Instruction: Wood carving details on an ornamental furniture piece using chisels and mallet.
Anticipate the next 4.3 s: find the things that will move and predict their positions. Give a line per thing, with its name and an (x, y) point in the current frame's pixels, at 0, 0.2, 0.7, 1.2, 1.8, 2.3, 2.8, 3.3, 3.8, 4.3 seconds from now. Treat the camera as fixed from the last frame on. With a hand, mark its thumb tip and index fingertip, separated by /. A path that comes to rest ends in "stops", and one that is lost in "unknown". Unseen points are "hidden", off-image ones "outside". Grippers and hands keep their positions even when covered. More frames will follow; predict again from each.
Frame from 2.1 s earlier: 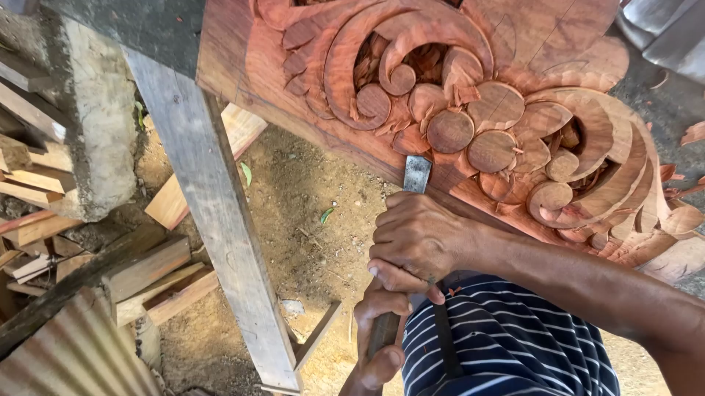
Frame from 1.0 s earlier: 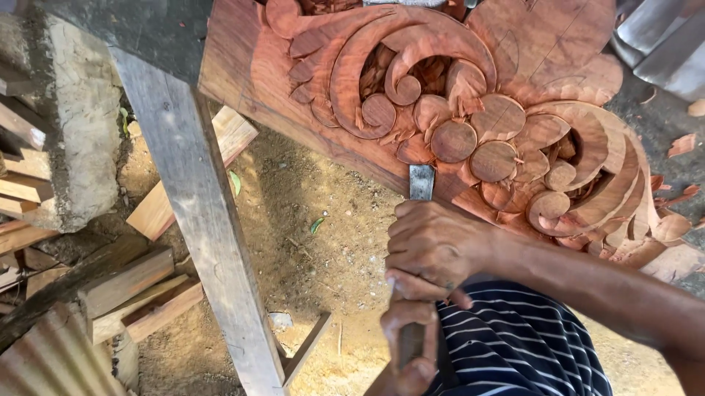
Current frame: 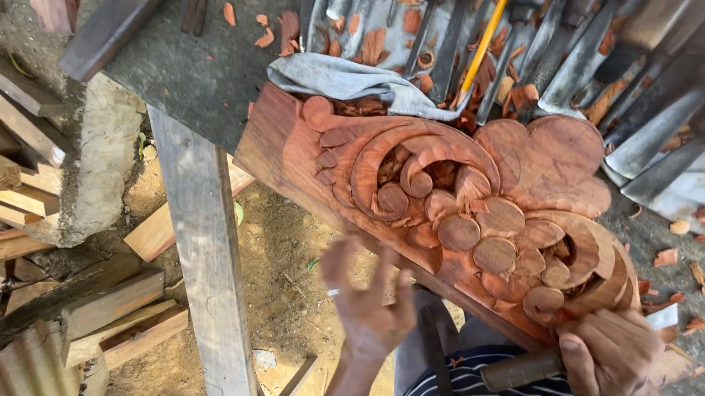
wide flat chisel with brown handle: (578, 346) (581, 349) (571, 342) (581, 341) (542, 335) outside outside outside stops
left hand: (410, 276)/(388, 249) (432, 264)/(431, 247) (390, 237)/(401, 228) (448, 283)/(437, 251) (436, 321)/(417, 287) (453, 342)/(434, 309) (457, 342)/(446, 300) (336, 289)/(354, 262) (322, 265)/(358, 258) (317, 250)/(340, 238)
right hand: (568, 329)/(568, 338) (569, 330)/(568, 340) (561, 321)/(562, 336) (567, 321)/(573, 336) (577, 367)/(571, 366) outside outside outside outside outside

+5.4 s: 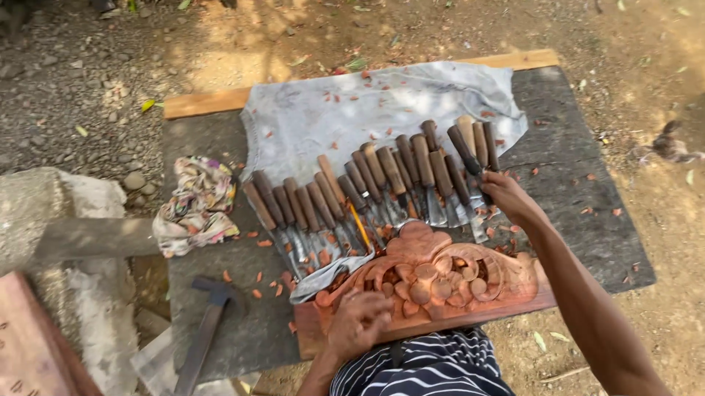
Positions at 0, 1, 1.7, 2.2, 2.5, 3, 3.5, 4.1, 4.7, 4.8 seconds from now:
narrow gouge with dark handle: (473, 163) (489, 377) (444, 339) (437, 325) (433, 319) (432, 324) (444, 333) (440, 331) (449, 346) (446, 332)
left hand: (387, 318)/(387, 307) outside/(473, 374) (451, 368)/(447, 361) (442, 342)/(438, 340) (434, 332)/(431, 323) (436, 346)/(432, 340) (452, 358)/(443, 343) (448, 354)/(444, 342) (460, 362)/(454, 351) (453, 354)/(447, 343)
right hand: (482, 188)/(479, 190) (500, 328)/(501, 341) (438, 355)/(423, 354) (426, 334)/(418, 337) (426, 320)/(413, 325) (424, 332)/(416, 332) (441, 353)/(429, 346) (436, 346)/(429, 345) (441, 356)/(435, 356) (439, 343)/(431, 344)

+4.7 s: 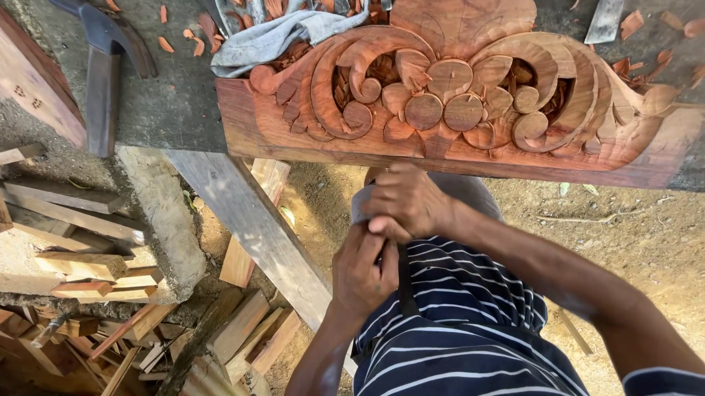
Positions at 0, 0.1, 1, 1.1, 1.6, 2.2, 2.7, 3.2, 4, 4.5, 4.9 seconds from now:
narrow gouge with dark handle: (388, 215) (390, 196) (412, 209) (412, 205) (419, 202) (419, 199) (417, 197) (421, 209) (396, 207) (419, 269) (531, 267)
left hand: (395, 238)/(392, 223) (393, 223)/(389, 209) (435, 235)/(419, 222) (437, 231)/(419, 217) (441, 221)/(418, 205) (443, 231)/(427, 219) (440, 225)/(425, 209) (437, 236)/(424, 223) (405, 230)/(396, 215) (391, 270)/(398, 261) (391, 203)/(386, 172)
right hand: (370, 224)/(373, 212) (367, 214)/(368, 200) (392, 244)/(397, 218) (391, 241)/(397, 217) (397, 222)/(402, 219) (394, 222)/(405, 219) (394, 214)/(399, 211) (402, 228)/(404, 223) (371, 218)/(371, 209) (403, 281)/(404, 261) (525, 243)/(510, 242)

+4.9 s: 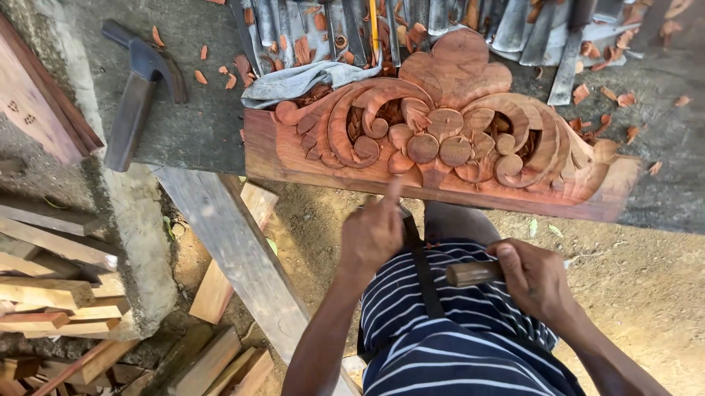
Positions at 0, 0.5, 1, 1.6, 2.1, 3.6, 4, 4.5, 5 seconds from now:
narrow gouge with dark handle: (507, 270) (552, 245) outside (611, 21) stops
large gouge with long tan handle: hidden outside outside outside hidden (408, 217) (399, 214) (388, 210) (605, 6)
claw hammer with dark wooden handle: (138, 90) (138, 90) (138, 90) (138, 90) (138, 90) (276, 182) (377, 338) (353, 201) (149, 137)
left hand: (392, 205)/(393, 173) (383, 244)/(378, 244) (410, 251)/(406, 222) (438, 248)/(423, 217) (454, 291)/(456, 259) (143, 252)/(46, 174) (269, 316)/(262, 317) (268, 186)/(293, 167) (152, 150)/(129, 147)
right hand: (503, 245)/(490, 250) (546, 261)/(545, 249) outside outside (568, 67)/(596, 43) (388, 183)/(401, 174) (396, 190)/(411, 182) (401, 200)/(423, 195) (530, 90)/(549, 72)

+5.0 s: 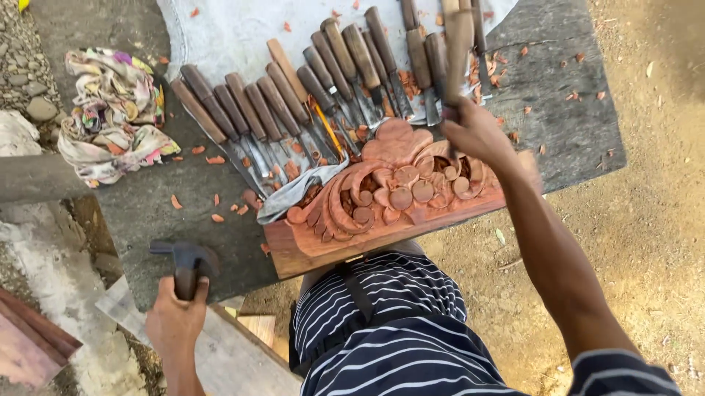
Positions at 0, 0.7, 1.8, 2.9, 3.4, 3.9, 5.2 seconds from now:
large gouge with long tan handle: (455, 79) (405, 75) stops
gouge with thick brown handle: (422, 75) (422, 75) (422, 209) hidden hidden hidden hidden
claw hammer with dark wooden handle: (184, 284) (183, 290) (268, 212) (443, 227) (533, 217) (423, 199) (500, 135)
left hand: (206, 280)/(183, 289) (206, 288)/(184, 299) (285, 227)/(273, 219) (407, 235)/(413, 208) (489, 221)/(520, 198) (400, 218)/(402, 194) (466, 169)/(487, 125)
right hand: (446, 123)/(447, 114) (422, 113)/(434, 100) (390, 219)/(395, 212) (382, 237)/(389, 223) (382, 229)/(388, 216) (396, 229)/(401, 216) (398, 204)/(391, 194)

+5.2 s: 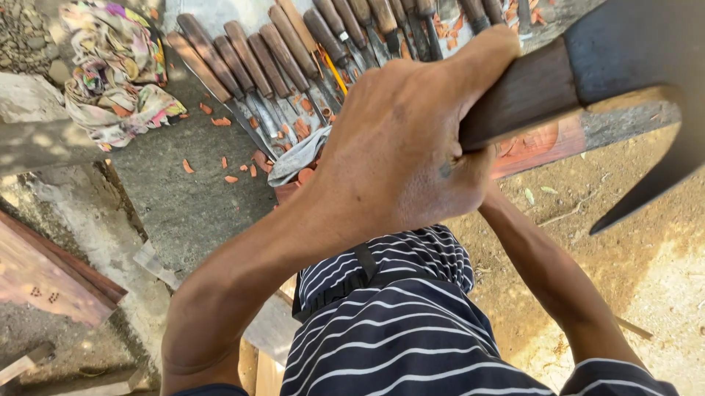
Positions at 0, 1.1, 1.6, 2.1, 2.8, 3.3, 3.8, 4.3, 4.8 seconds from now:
gouge with thick brown handle: hidden hidden hidden (542, 170) (575, 110) (579, 102) (483, 10) (441, 34) (441, 34)
claw hammer with dark wooden handle: (540, 88) (499, 142) (427, 165) (235, 224) (219, 234) (224, 230) (226, 237) (226, 244) (207, 223)
left hand: (488, 134)/(520, 74) (451, 176)/(458, 129) (415, 182)/(403, 141) (257, 223)/(242, 225) (236, 226)/(228, 234) (241, 221)/(236, 227) (241, 230)/(234, 235) (240, 240)/(233, 243) (224, 223)/(198, 221)
right hand: (420, 167)/(412, 156) (415, 179)/(413, 152) (404, 180)/(403, 159) (505, 182)/(506, 184) (531, 151)/(524, 152) (528, 134)/(526, 136) (474, 53)/(484, 42) (459, 41)/(469, 23) (516, 179)/(521, 174)

